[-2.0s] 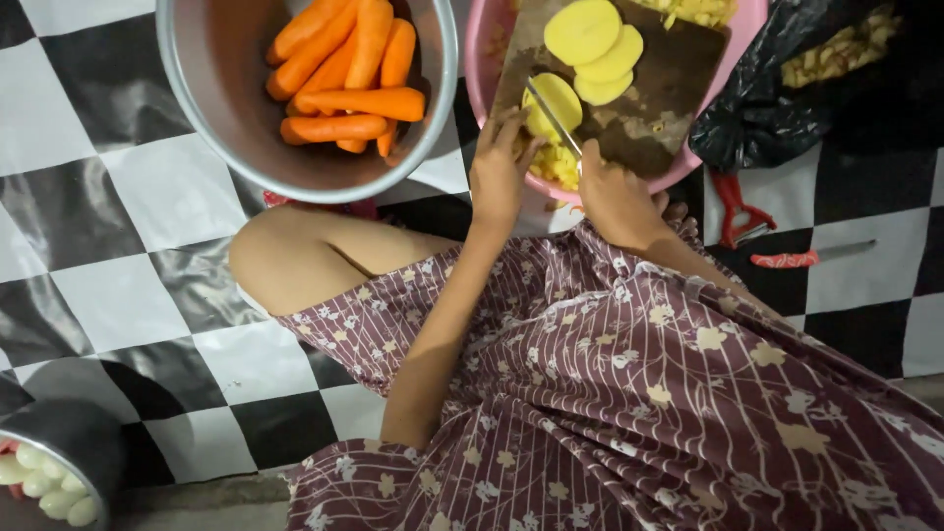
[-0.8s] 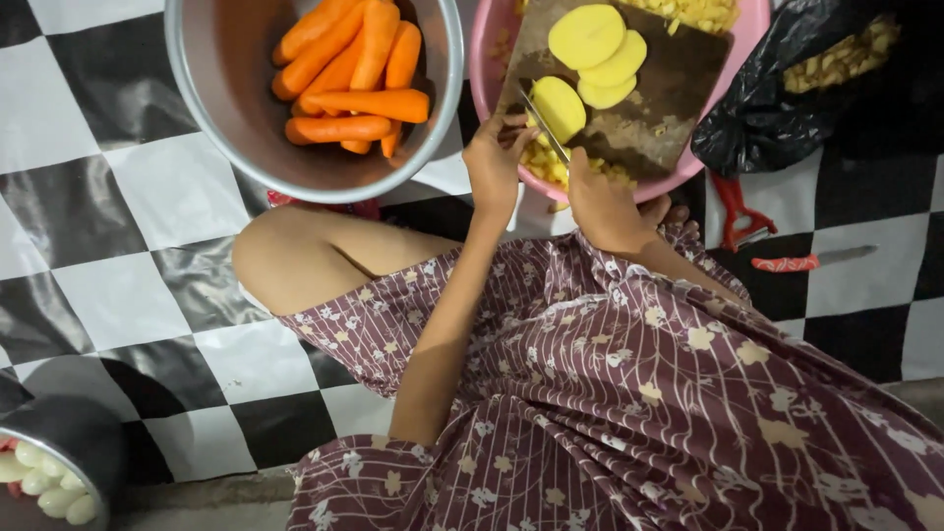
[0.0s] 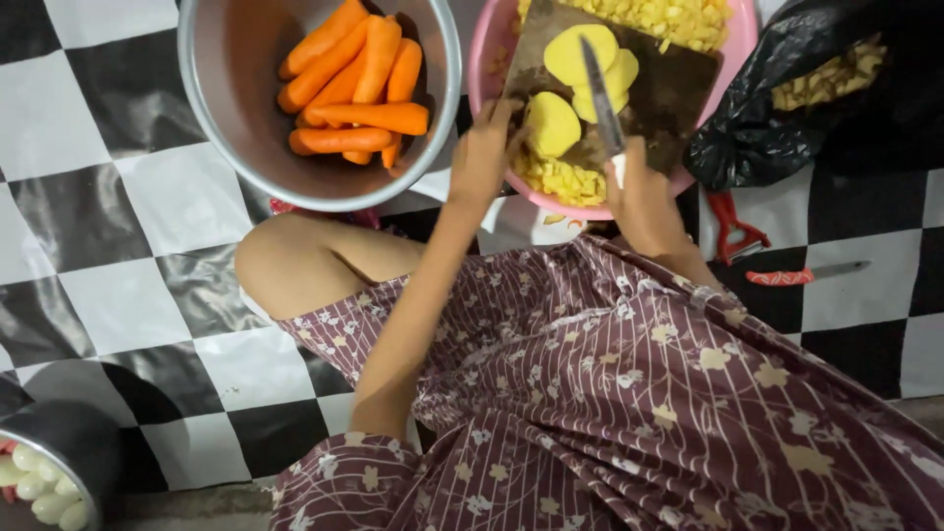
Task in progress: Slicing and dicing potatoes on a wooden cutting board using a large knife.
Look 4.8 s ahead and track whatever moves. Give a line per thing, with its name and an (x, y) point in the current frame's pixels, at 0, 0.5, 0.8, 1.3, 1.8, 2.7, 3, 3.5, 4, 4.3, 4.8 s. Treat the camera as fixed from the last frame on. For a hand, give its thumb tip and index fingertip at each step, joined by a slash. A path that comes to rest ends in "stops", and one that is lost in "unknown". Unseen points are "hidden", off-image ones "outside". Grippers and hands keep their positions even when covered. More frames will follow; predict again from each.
large white-handled knife: (606, 115) (631, 126) (628, 129) (598, 142) (584, 151) (575, 155) (563, 142) (573, 147) (561, 146) (566, 147) (558, 152)
left hand: (527, 130)/(518, 109) (545, 106)/(564, 87) (518, 119)/(566, 90) (541, 151)/(528, 93) (554, 153)/(530, 98) (560, 165)/(531, 112) (554, 158)/(533, 106) (539, 159)/(528, 111) (546, 168)/(524, 122) (545, 161)/(524, 123) (543, 163)/(524, 130)
right hand: (605, 171)/(625, 147) (631, 180)/(653, 155) (629, 184)/(651, 158) (609, 196)/(628, 170) (602, 203)/(611, 177) (600, 209)/(603, 196) (587, 185)/(600, 168) (596, 202)/(602, 180) (589, 186)/(586, 167) (588, 201)/(593, 175) (588, 197)/(582, 175)

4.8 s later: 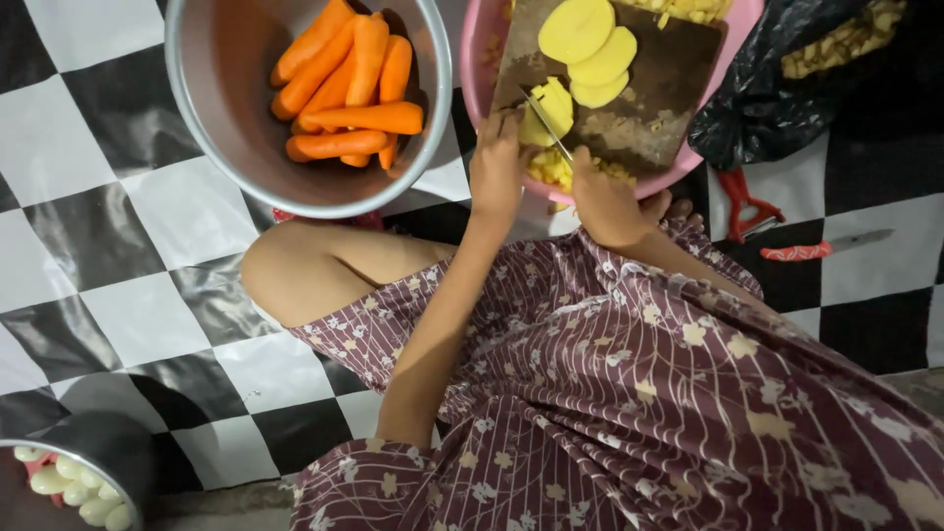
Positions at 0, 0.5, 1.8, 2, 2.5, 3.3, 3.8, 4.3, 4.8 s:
large white-handled knife: (555, 139) (554, 136) (551, 139) (550, 139) (542, 132) (538, 136) (582, 114) (633, 127) (627, 128)
small round potato slice: (546, 114) (545, 110) (545, 109) (546, 106) (547, 109) (547, 106) (542, 107) (559, 111) (563, 134)
left hand: (540, 151)/(519, 118) (535, 147)/(511, 126) (535, 142)/(511, 120) (536, 141)/(511, 118) (532, 141)/(512, 123) (524, 133)/(512, 129) (522, 127)/(509, 107) (589, 108)/(556, 72) (583, 142)/(571, 113)
right hand: (587, 184)/(581, 162) (578, 193)/(589, 161) (579, 191)/(583, 166) (578, 190)/(581, 167) (566, 182)/(568, 151) (572, 171)/(569, 158) (589, 171)/(608, 141) (632, 186)/(654, 155) (625, 185)/(647, 160)

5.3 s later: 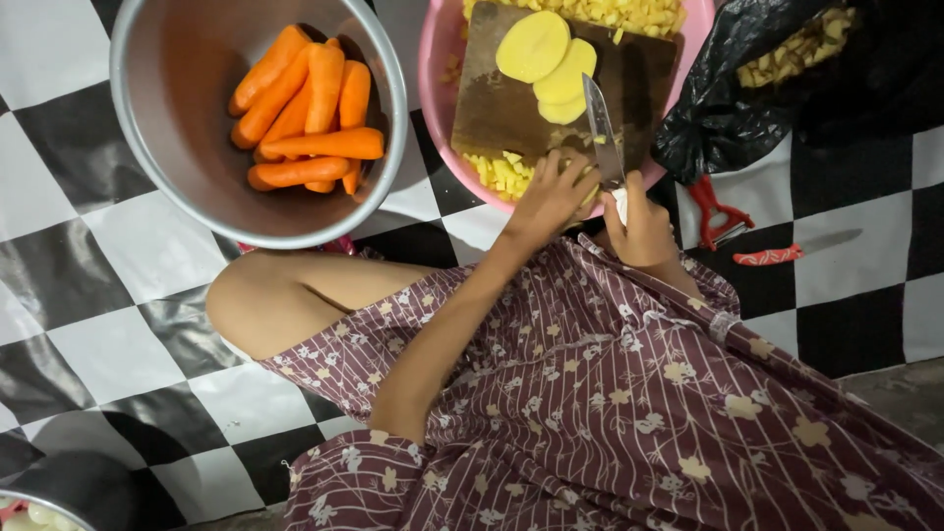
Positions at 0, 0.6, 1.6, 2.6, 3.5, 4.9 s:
large white-handled knife: (606, 145) (608, 146) (608, 153) (605, 157) (602, 161) (565, 160)
large oval potato slice: (533, 46) (533, 46) (533, 46) (533, 46) (516, 99) (522, 139)
left hand: (595, 193)/(597, 176) (543, 177)/(551, 157) (529, 104)/(505, 75) (465, 74)/(460, 43) (516, 92)/(498, 65) (511, 153)/(499, 111)
right hand: (603, 200)/(625, 173) (607, 201)/(628, 173) (614, 207)/(630, 179) (613, 210)/(631, 181) (612, 210)/(630, 183) (585, 213)/(593, 184)

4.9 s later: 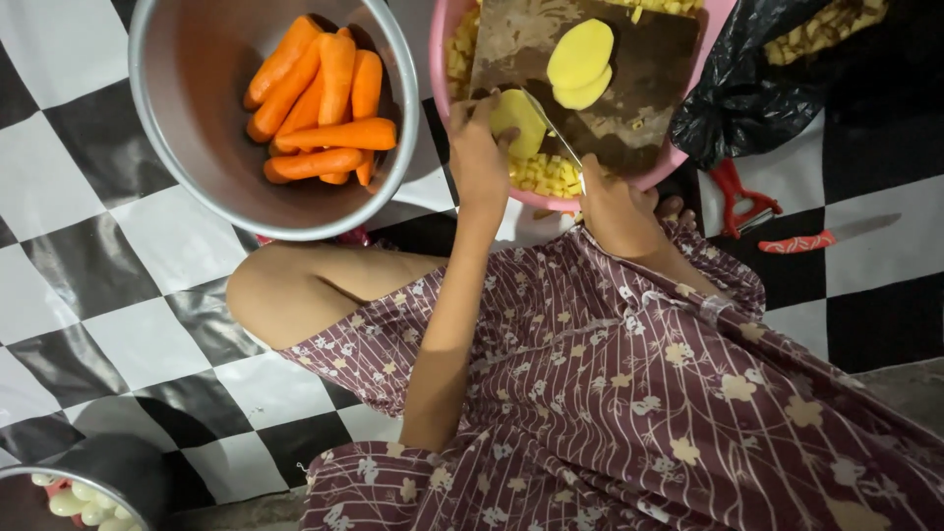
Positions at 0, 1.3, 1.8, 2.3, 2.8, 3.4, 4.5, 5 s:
large white-handled knife: (563, 143) (541, 110) (529, 125) (534, 123) (523, 117) (519, 138) (515, 120) (520, 95)
left hand: (508, 137)/(495, 94) (502, 118)/(485, 78) (497, 121)/(482, 84) (500, 119)/(480, 85) (493, 120)/(482, 101) (488, 124)/(479, 113) (484, 122)/(477, 113) (494, 117)/(482, 116)
right hand: (584, 197)/(593, 167) (564, 155)/(572, 133) (559, 179)/(559, 165) (559, 176)/(570, 147) (541, 159)/(550, 131) (554, 191)/(551, 173) (540, 171)/(544, 153) (540, 146)/(554, 122)

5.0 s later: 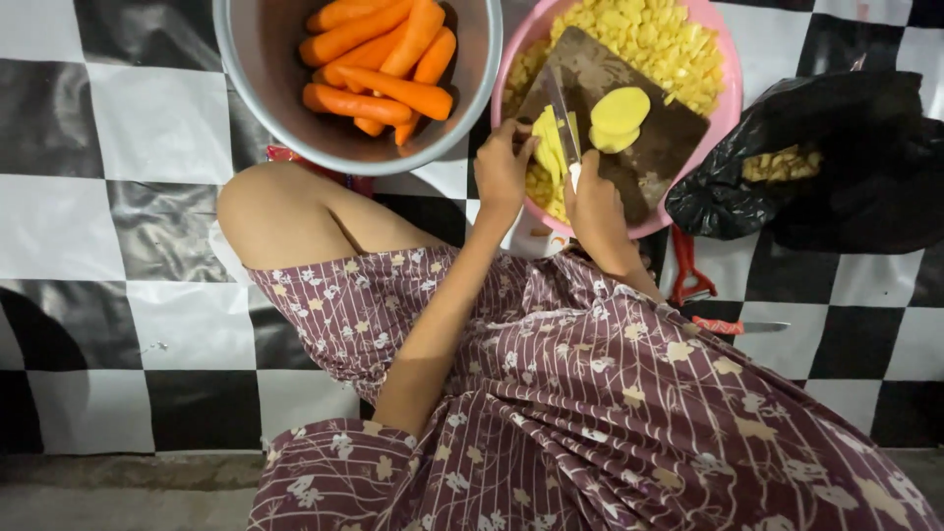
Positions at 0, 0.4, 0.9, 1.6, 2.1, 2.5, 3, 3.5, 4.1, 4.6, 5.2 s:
large white-handled knife: (566, 133) (603, 112) (620, 118) (628, 120) (627, 124) (627, 124) (622, 128) (596, 149) (593, 150) (584, 163) (578, 155)
large oval potato slice: (550, 143) (544, 135) (546, 119) (553, 135) (550, 135) (544, 138) (542, 134) (553, 131) stops
left hand: (538, 142)/(527, 138) (565, 174)/(532, 136) (551, 144)/(530, 123) (532, 170)/(582, 107) (533, 158)/(567, 96) (509, 146)/(575, 110) (539, 109)/(557, 108) (530, 160)/(540, 110) (556, 161)/(545, 110) (550, 155)/(551, 123) (544, 151)/(546, 120)
right hand: (569, 180)/(585, 165) (591, 164)/(609, 151) (603, 171)/(625, 158) (613, 176)/(632, 163) (613, 178)/(635, 161) (613, 179)/(633, 165) (610, 182)/(631, 166) (597, 192)/(611, 176) (600, 203)/(608, 178) (588, 221)/(593, 202) (588, 213)/(590, 192)

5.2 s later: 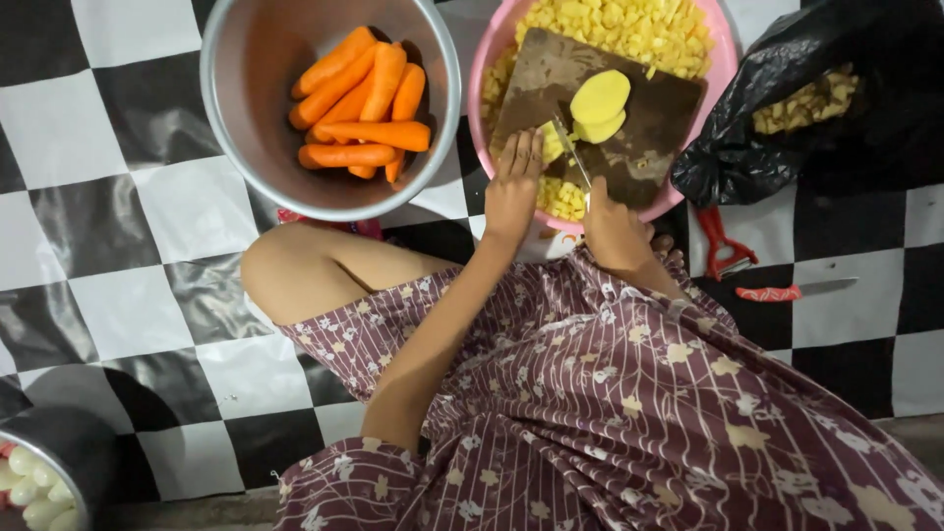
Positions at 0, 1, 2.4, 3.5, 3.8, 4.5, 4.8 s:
large white-handled knife: (575, 159) (574, 161) (562, 164) (553, 155) (546, 163) (547, 155) (540, 164)
left hand: (544, 160)/(538, 130) (545, 167)/(531, 137) (537, 149)/(534, 146) (526, 157)/(521, 138) (522, 157)/(521, 145) (529, 163)/(517, 138) (527, 168)/(516, 146)
right hand: (595, 216)/(596, 193) (588, 218)/(597, 199) (576, 217)/(584, 201) (563, 201)/(577, 191) (565, 216)/(572, 190) (558, 205)/(572, 181) (563, 214)/(568, 190)

